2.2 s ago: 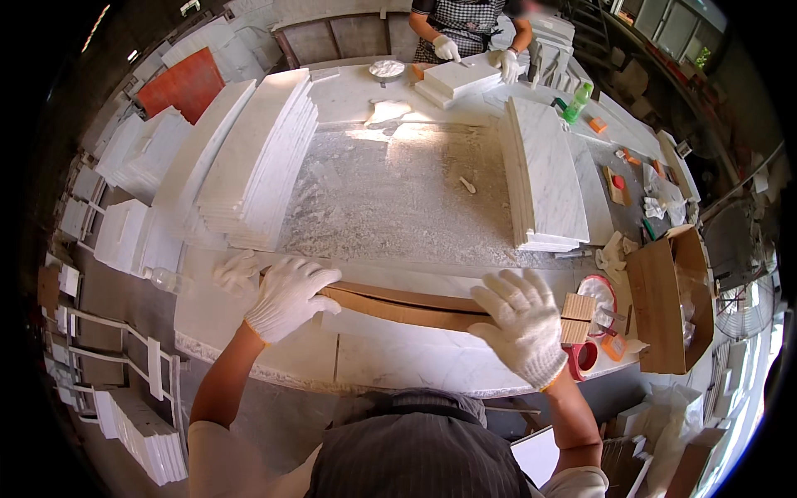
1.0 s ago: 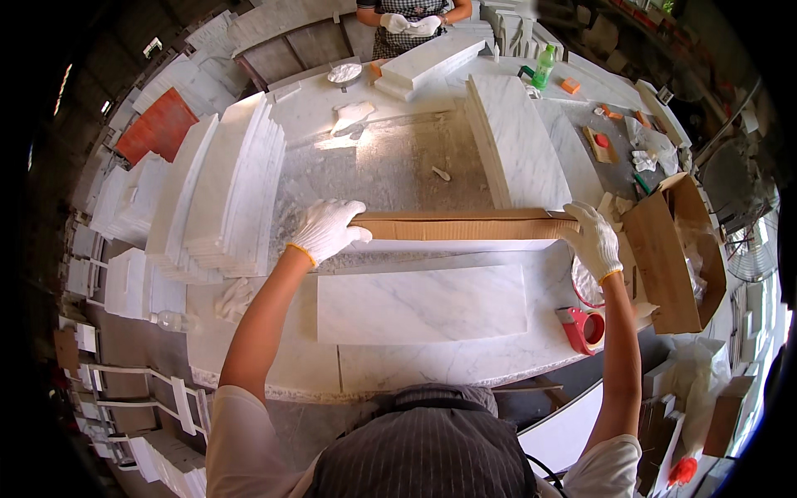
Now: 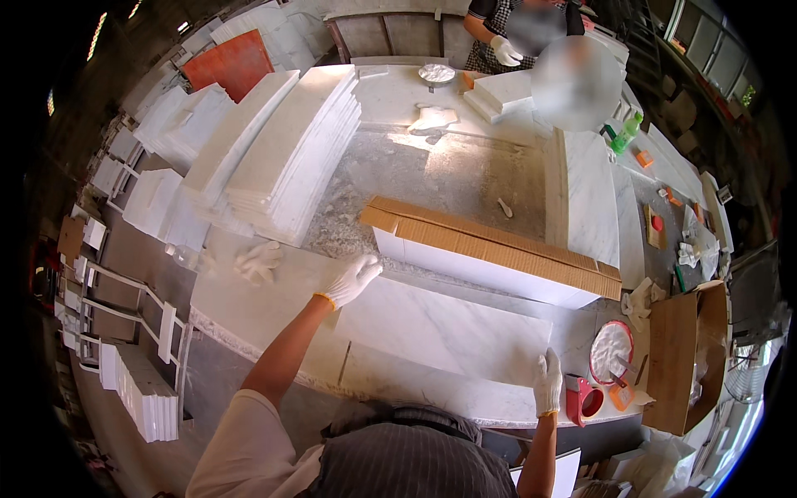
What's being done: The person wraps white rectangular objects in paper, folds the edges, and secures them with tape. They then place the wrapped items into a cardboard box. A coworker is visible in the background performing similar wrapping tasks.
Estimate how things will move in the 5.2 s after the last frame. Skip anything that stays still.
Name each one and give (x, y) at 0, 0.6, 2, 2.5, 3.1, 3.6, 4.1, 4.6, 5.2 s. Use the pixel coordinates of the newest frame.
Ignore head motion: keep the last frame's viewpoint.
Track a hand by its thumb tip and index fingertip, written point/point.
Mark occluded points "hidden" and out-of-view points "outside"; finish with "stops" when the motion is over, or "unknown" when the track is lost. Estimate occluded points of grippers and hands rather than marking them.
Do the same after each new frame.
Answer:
stack of white marble tiles: (446, 331) (446, 330) (443, 369) (448, 369) (444, 356) (437, 358) (441, 364) (441, 359) (456, 347)
left hand: (381, 268)/(373, 267) (399, 268)/(377, 278) (332, 404)/(332, 397) (356, 405)/(359, 399) (347, 384)/(352, 379) (359, 346)/(365, 347) (363, 315)/(365, 328) (350, 322)/(357, 331) (365, 303)/(357, 310)
right hand: (540, 359)/(550, 351) (539, 341)/(546, 346) (522, 332)/(532, 331) (518, 332)/(529, 332) (513, 328)/(522, 330) (507, 364)/(505, 349) (521, 394)/(510, 405) (531, 386)/(520, 392) (563, 358)/(547, 360)

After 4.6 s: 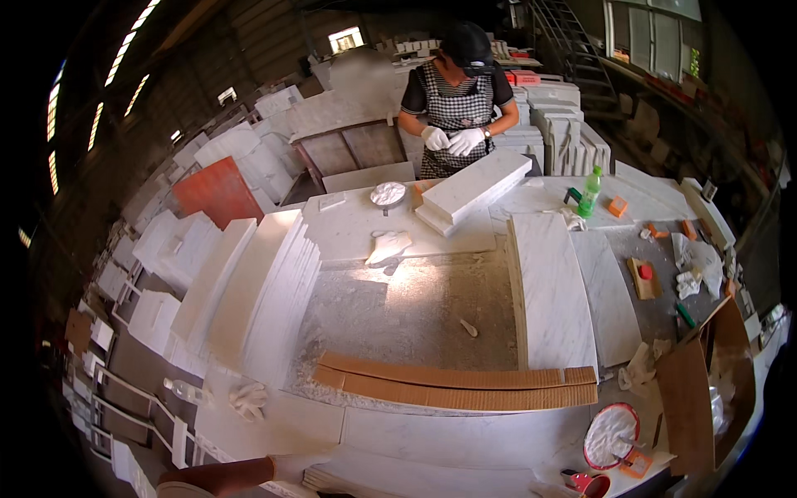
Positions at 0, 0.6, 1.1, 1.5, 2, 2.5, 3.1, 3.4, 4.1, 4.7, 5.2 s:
left hand: (332, 454)/(342, 460) (339, 440)/(336, 444) (328, 445)/(336, 444) (321, 440)/(326, 426) (310, 438)/(321, 420) (316, 436)/(330, 423) (293, 430)/(323, 415) (295, 430)/(325, 415) (317, 427)/(343, 429) (301, 431)/(329, 415) (314, 426)/(339, 437)
right hand: (532, 480)/(524, 487) (551, 455)/(537, 459) (565, 463)/(567, 449) (570, 461)/(555, 444) (549, 461)/(548, 441) (544, 462)/(550, 440) (569, 451)/(552, 436) (575, 452)/(555, 435) (564, 446)/(558, 434) (569, 443)/(556, 430) (571, 448)/(556, 435)

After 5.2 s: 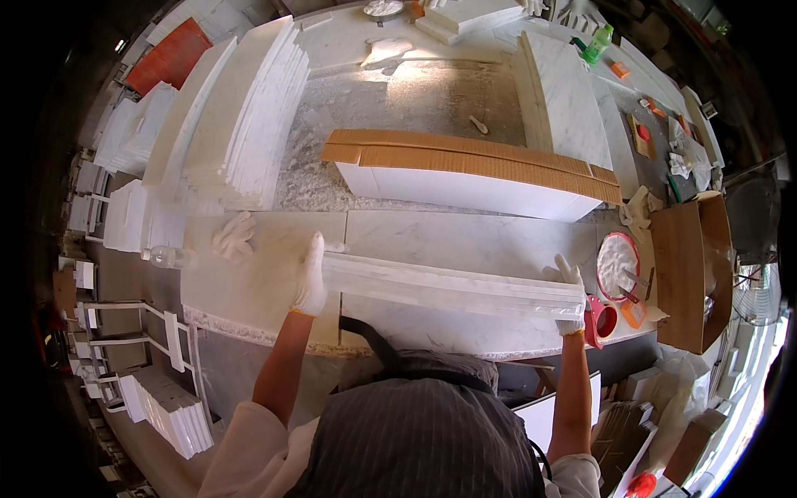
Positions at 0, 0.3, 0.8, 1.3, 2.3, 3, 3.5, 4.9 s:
long white and brown cardboard box: (471, 173) (471, 173) (471, 173) (471, 173) (471, 173) (474, 174) (460, 188) (382, 170)
left hand: (315, 235)/(343, 249) (312, 233)/(340, 248) (339, 297)/(318, 243) (350, 297)/(330, 245) (356, 300)/(337, 249) (352, 292)/(336, 246) (352, 295)/(332, 245) (354, 296)/(340, 252)
right hand: (581, 274)/(563, 259) (603, 291)/(579, 273) (602, 288)/(577, 280) (599, 285)/(574, 278) (601, 196)/(600, 182) (589, 203)/(597, 183) (578, 218)/(589, 211) (491, 212)/(500, 203)

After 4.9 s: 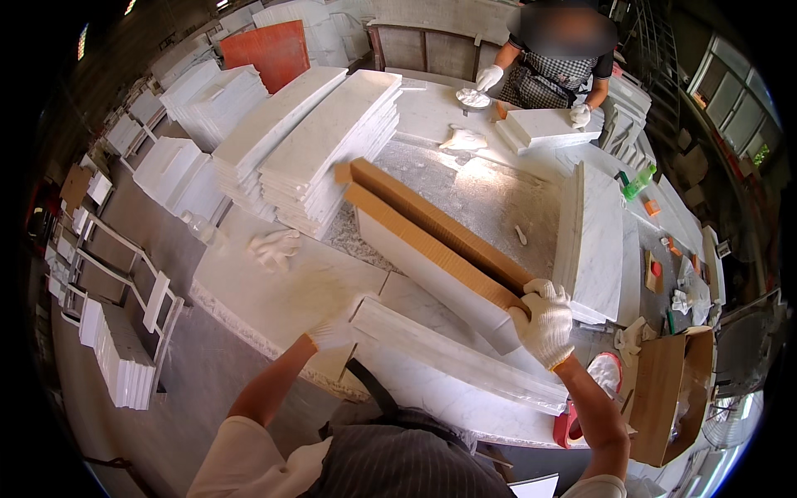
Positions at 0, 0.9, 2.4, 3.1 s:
long white and brown cardboard box: (436, 249) (410, 266) (440, 255) (558, 236)
stack of white marble tiles: (455, 361) (453, 366) (449, 376) (459, 361)
right hand: (517, 312)/(526, 307) (492, 362)/(504, 343) (485, 359)/(488, 331) (673, 315)/(654, 295)

